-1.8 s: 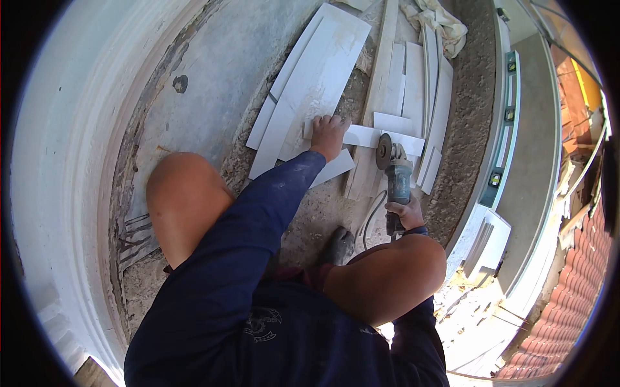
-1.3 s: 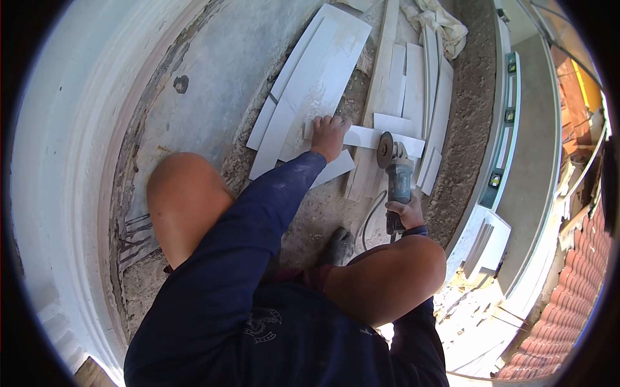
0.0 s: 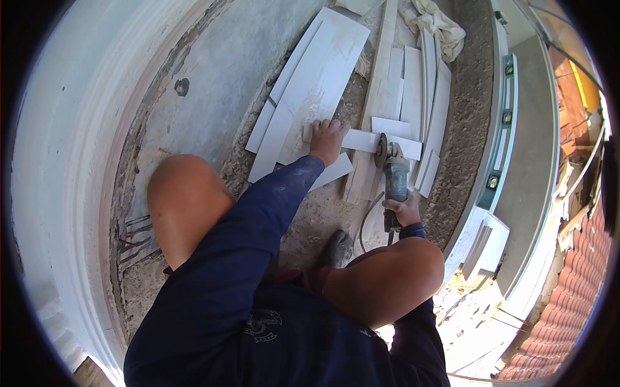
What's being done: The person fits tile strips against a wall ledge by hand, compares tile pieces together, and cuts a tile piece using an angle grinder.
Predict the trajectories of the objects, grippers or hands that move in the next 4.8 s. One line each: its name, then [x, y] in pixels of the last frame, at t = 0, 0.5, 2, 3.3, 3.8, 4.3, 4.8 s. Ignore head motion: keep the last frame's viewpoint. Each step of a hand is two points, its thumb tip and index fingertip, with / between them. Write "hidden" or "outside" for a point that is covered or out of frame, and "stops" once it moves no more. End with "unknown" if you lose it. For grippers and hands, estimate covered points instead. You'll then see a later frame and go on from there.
angle grinder: [395, 177] [399, 178] [422, 159] [465, 323] [416, 318] [415, 312] [412, 308]
left hand: [337, 139]/[347, 128] [337, 139]/[346, 127] [370, 152]/[364, 128] [503, 150]/[497, 119] [529, 161]/[522, 125] [365, 62]/[363, 40] [292, 13]/outside
right hand: [386, 204]/[391, 195] [389, 205]/[397, 194] [407, 181]/[411, 174] [453, 322]/[453, 312] [414, 320]/[414, 309] [414, 310]/[409, 303] [403, 296]/[399, 296]

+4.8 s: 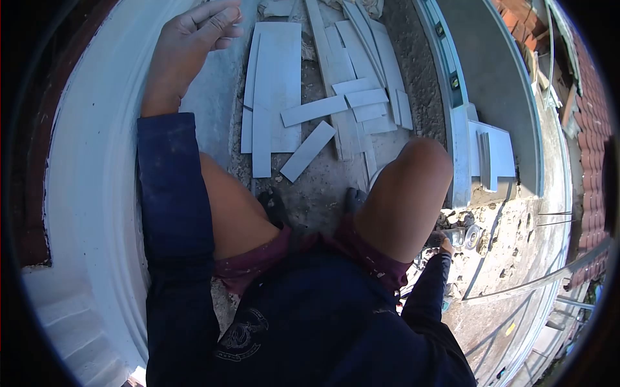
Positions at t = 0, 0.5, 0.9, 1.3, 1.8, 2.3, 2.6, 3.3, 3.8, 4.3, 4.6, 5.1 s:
short white tile strip: [314, 110] [314, 110] [306, 113] [304, 96] [502, 102] [476, 153] [471, 149] hidden hidden [484, 152] [484, 152] hidden
long white tile strip: [263, 102] [263, 102] [263, 102] [263, 102] [263, 102] [263, 102] [263, 102] [263, 102] [262, 107] [283, 87] [339, 82] [331, 95]
left hand: [228, 11]/[236, 3] [230, 16]/[235, 9] [239, 25]/[234, 16] [241, 28]/[237, 19] [260, 33]/[251, 25] [270, 54]/[262, 45] [262, 58]/[252, 50] [250, 39]/[245, 28] [248, 36]/[242, 25] [261, 45]/[254, 34] [269, 51]/[262, 41] [267, 58]/[260, 48]
right hand: [440, 231]/[437, 234] [424, 135]/[429, 123] [334, 113]/[317, 98] [329, 103]/[318, 88] [489, 115]/[502, 109] [470, 168]/[477, 161] [461, 161]/[469, 156] [298, 84]/[300, 74] [254, 161]/[279, 131] [267, 127]/[269, 127] [298, 113]/[302, 117] [300, 132]/[296, 132]

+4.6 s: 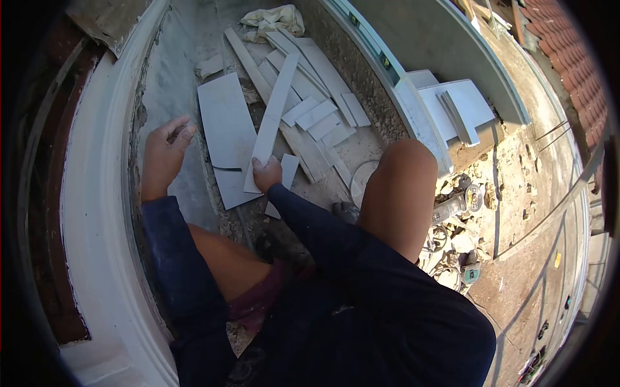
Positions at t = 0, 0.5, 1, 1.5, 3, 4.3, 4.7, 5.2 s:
long white tile strip: [272, 118] [270, 132] [242, 149] [242, 149] [242, 149] [234, 139] [231, 143] [247, 131]
short white tile strip: [285, 181] [285, 181] [284, 186] [285, 178] [268, 162] [254, 158] stops
left hand: [192, 128]/[187, 119] [194, 133]/[188, 125] [195, 135]/[186, 126] [197, 136]/[188, 126] [194, 140]/[187, 132] [188, 143]/[184, 134] [190, 141]/[183, 133] [168, 128]/[164, 120]
right hand: [254, 158]/[261, 159] [268, 172]/[265, 173] [285, 167]/[291, 168] [290, 171]/[289, 169] [273, 157]/[272, 155] [268, 147]/[252, 143] [267, 153]/[250, 145] [271, 147]/[253, 136]

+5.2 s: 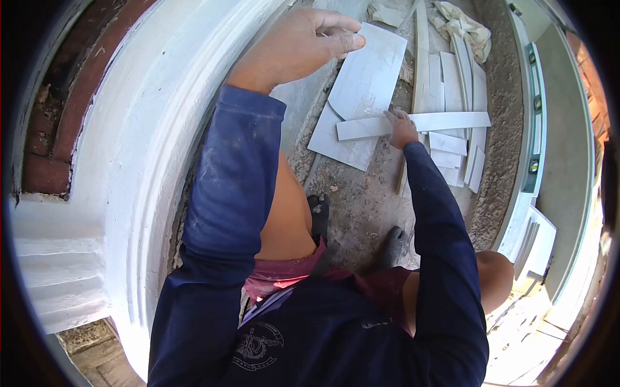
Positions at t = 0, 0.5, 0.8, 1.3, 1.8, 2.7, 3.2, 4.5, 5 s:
left hand: [358, 44]/[351, 29] [335, 136]/[334, 135] [338, 135]/[339, 131] [338, 135]/[336, 131] [338, 130]/[332, 126] outside outside outside/[404, 377] outside
right hand: [394, 134]/[386, 110] [402, 132]/[393, 113] [400, 133]/[393, 112] [401, 133]/[393, 113] [408, 129]/[399, 101] [486, 157]/[487, 137] [501, 163]/[505, 143] [535, 222]/[545, 203] [518, 231]/[524, 215]

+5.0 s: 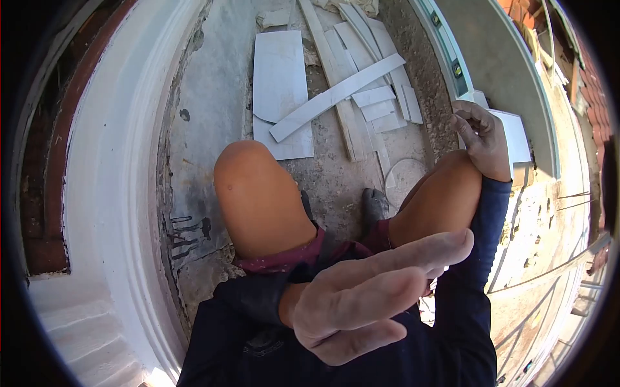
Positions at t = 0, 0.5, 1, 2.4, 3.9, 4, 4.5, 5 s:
angle grinder: hidden [494, 228] [472, 230] [487, 71] [374, 89] [376, 90] [363, 94] [357, 97]
left hand: [427, 327]/[476, 297] [340, 196]/[335, 135] [312, 166]/[305, 113] [420, 105]/[414, 96] [391, 142]/[372, 136] [382, 137]/[366, 136] [304, 105]/[299, 101] [311, 110]/[304, 104]
right hand: [458, 119]/[456, 104] [479, 146]/[484, 137] [474, 228]/[470, 231] [477, 85]/[468, 80] [372, 108]/[376, 105] [374, 110]/[378, 106] [373, 120]/[374, 112] [370, 123]/[370, 114]

